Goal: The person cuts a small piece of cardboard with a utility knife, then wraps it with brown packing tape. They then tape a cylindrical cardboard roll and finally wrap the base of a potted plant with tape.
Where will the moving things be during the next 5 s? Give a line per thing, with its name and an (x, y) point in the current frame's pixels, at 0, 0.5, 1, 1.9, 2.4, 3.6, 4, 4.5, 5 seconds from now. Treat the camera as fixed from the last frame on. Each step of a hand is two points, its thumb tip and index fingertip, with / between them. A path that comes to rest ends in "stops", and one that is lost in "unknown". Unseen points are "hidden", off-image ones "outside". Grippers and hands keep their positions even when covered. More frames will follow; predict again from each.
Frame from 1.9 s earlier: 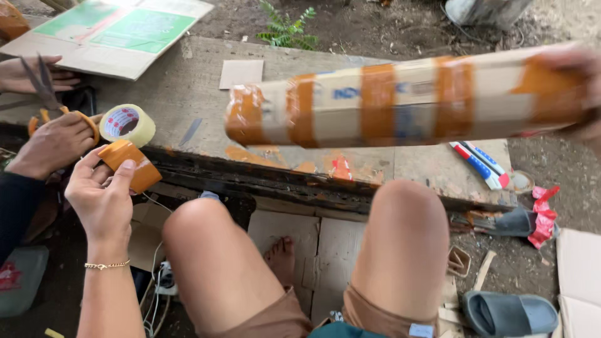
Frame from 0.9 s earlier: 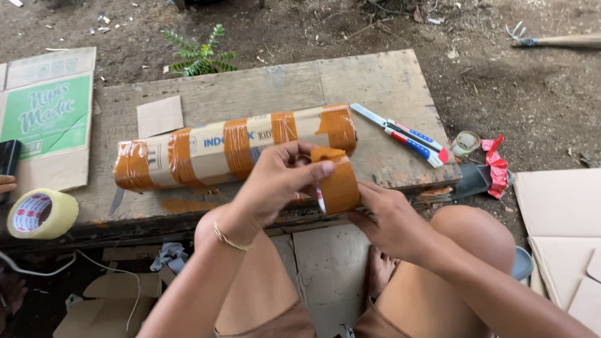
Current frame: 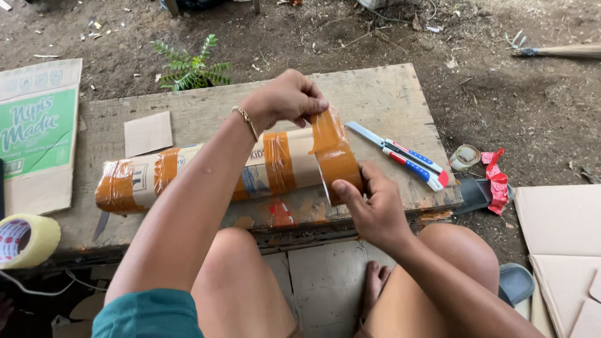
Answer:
taped cardboard tube: (227, 170) (227, 170) (227, 170) (215, 167) (222, 171) (229, 206) (231, 210) (226, 201) (224, 211)
brown packing tape roll: (340, 177) (347, 200) (352, 203) (343, 176) (346, 172) (357, 235) (371, 188) (375, 213) (367, 224)
left hand: (329, 103)/(323, 110) (339, 131)/(323, 120) (340, 141)/(325, 139) (339, 109)/(330, 121) (294, 193)/(299, 129) (327, 210)/(322, 139) (336, 187)/(329, 138) (333, 207)/(329, 138) (332, 205)/(326, 160)
right hand: (336, 182)/(339, 173) (349, 184)/(340, 186) (351, 184)/(344, 185) (343, 158)/(336, 161) (347, 160)/(334, 170) (367, 218)/(353, 221) (375, 188)/(360, 187) (389, 203)/(371, 204) (378, 216)/(364, 217)

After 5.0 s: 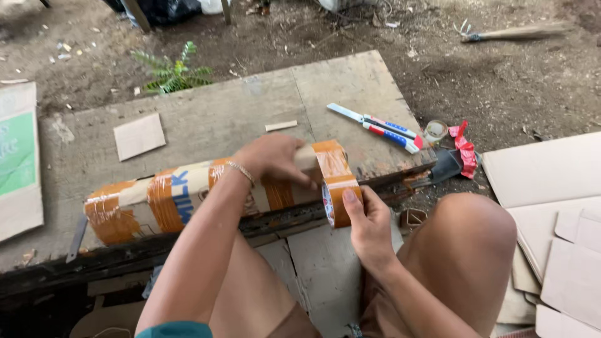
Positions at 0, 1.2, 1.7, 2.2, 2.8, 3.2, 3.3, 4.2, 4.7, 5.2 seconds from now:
taped cardboard tube: (216, 192) (213, 189) (214, 184) (211, 184) (212, 180) (210, 165) (208, 165) (204, 199) (202, 197) (196, 203)
brown packing tape roll: (342, 201) (342, 170) (348, 188) (330, 182) (336, 203) (330, 161) (329, 159) (339, 215) (325, 226) (323, 227)
red and blue utility knife: (378, 128) (378, 128) (378, 128) (378, 128) (378, 128) (378, 128) (378, 128) (378, 128) (378, 128) (366, 130)
left hand: (311, 191)/(301, 153) (310, 189)/(303, 126) (304, 194)/(296, 138) (306, 185)/(295, 141) (304, 196)/(290, 134) (299, 175)/(291, 114) (292, 175)/(288, 111) (305, 210)/(291, 146) (299, 211)/(325, 150) (305, 222)/(321, 184)
right hand: (350, 192)/(339, 196) (348, 157)/(335, 156) (354, 172)/(341, 176) (343, 173)/(337, 176) (352, 189)/(345, 195) (334, 152)/(329, 157) (331, 148)/(325, 155) (343, 203)/(331, 206) (328, 211)/(326, 212) (379, 146)/(380, 126)

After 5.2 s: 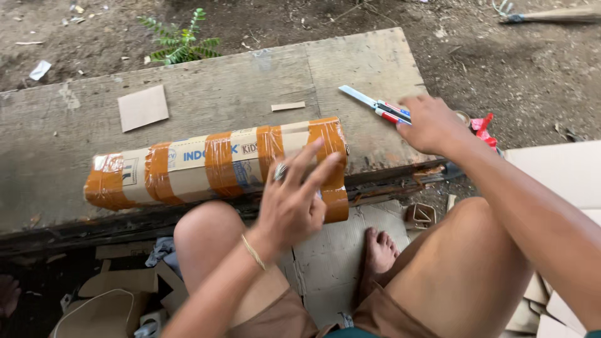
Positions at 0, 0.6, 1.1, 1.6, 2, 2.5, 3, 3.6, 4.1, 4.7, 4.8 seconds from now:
taped cardboard tube: (215, 163) (215, 163) (215, 163) (215, 163) (215, 163) (219, 175) (253, 144) (289, 138) (303, 160) (286, 164) (287, 166)
brown packing tape roll: (333, 205) (337, 223) (349, 227) (346, 245) (347, 260) (342, 268) (323, 308) (207, 233) (172, 181) stops
red and blue utility knife: (387, 110) (418, 84) (448, 175) (471, 39) (388, 113) (391, 128) stops
left hand: (316, 199)/(335, 162) (335, 209)/(311, 188) (345, 210)/(307, 191) (350, 214)/(355, 213) (356, 232)/(356, 223) (356, 237)/(357, 230) (343, 315)/(313, 258) (249, 228)/(223, 192) (257, 138)/(220, 145) (278, 134)/(275, 134) (274, 132)/(277, 130)
right hand: (399, 128)/(402, 107) (454, 96)/(457, 76) (471, 185)/(464, 164) (508, 50)/(501, 45) (411, 113)/(415, 107) (325, 192)/(305, 127) (332, 172)/(325, 111) (382, 117)/(338, 157) (376, 197)/(364, 206) (337, 221)/(335, 176) (346, 211)/(339, 171)

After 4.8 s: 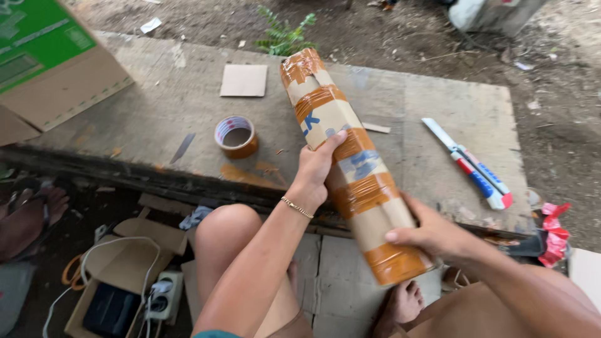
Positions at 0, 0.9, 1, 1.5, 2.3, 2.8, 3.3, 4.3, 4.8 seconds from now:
taped cardboard tube: (351, 166) (332, 169) (331, 171) (368, 149) (311, 153) (312, 150) (289, 139) (256, 127) (256, 127)
brown packing tape roll: (237, 137) (237, 137) (237, 137) (237, 137) (237, 137) (237, 137) (237, 137) (324, 123) (361, 189)
small cardboard square: (244, 80) (244, 80) (244, 80) (244, 80) (258, 84) (223, 66) (163, 235) hidden hidden
left hand: (343, 131)/(342, 133) (339, 159)/(296, 165) (334, 157)/(293, 158) (328, 128)/(321, 109) (263, 84)/(222, 72) (234, 69)/(223, 60) (161, 208)/(167, 184) (327, 144)/(323, 121) (354, 136)/(363, 125)
right hand: (390, 234)/(389, 193) (353, 173)/(355, 161) (345, 182)/(353, 157) (377, 159)/(400, 141) (321, 152)/(341, 130) (317, 151)/(340, 130) (285, 131)/(311, 115) (329, 145)/(324, 143) (393, 112)/(394, 111)

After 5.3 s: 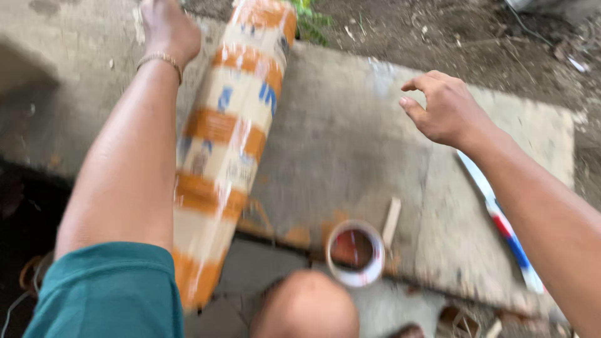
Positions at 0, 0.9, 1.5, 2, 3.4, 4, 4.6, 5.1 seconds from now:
plant in black bag: (310, 23) (296, 95) (350, 26) (453, 106) (424, 166) (427, 158) (424, 147) (424, 152)
left hand: outside (227, 64)/(219, 70) (227, 13)/(227, 28) outside (411, 186)/(411, 136) (397, 150)/(402, 127) (391, 200)/(390, 112) (400, 205)/(407, 106)
right hand: (399, 97)/(403, 80) (299, 116)/(306, 126) (373, 42)/(359, 59) (502, 107)/(475, 119) (411, 189)/(438, 134) (459, 153)/(454, 142) (519, 153)/(482, 131) (479, 151)/(470, 123)

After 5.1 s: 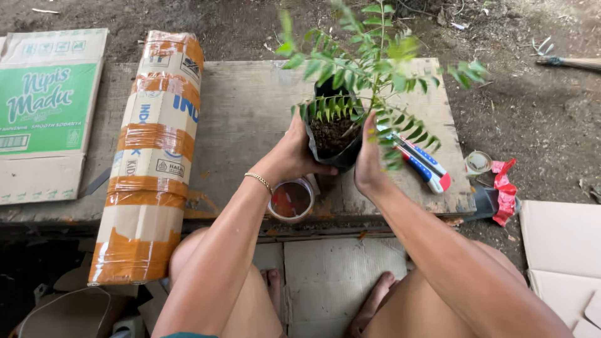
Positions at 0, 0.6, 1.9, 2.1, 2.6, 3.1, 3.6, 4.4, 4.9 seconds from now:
left hand: (335, 176)/(313, 95) (292, 147)/(300, 103) (314, 129)/(293, 90) (315, 127)/(297, 105) (316, 122)/(296, 131) (317, 123)/(307, 123) (323, 130)/(317, 125) (315, 125)/(289, 100) (314, 126)/(326, 112)
right hand: (374, 113)/(368, 95) (390, 115)/(379, 110) (354, 126)/(359, 102) (352, 124)/(361, 101) (352, 130)/(363, 113) (352, 125)/(360, 116) (351, 129)/(353, 124) (349, 129)/(356, 89) (346, 137)/(333, 101)

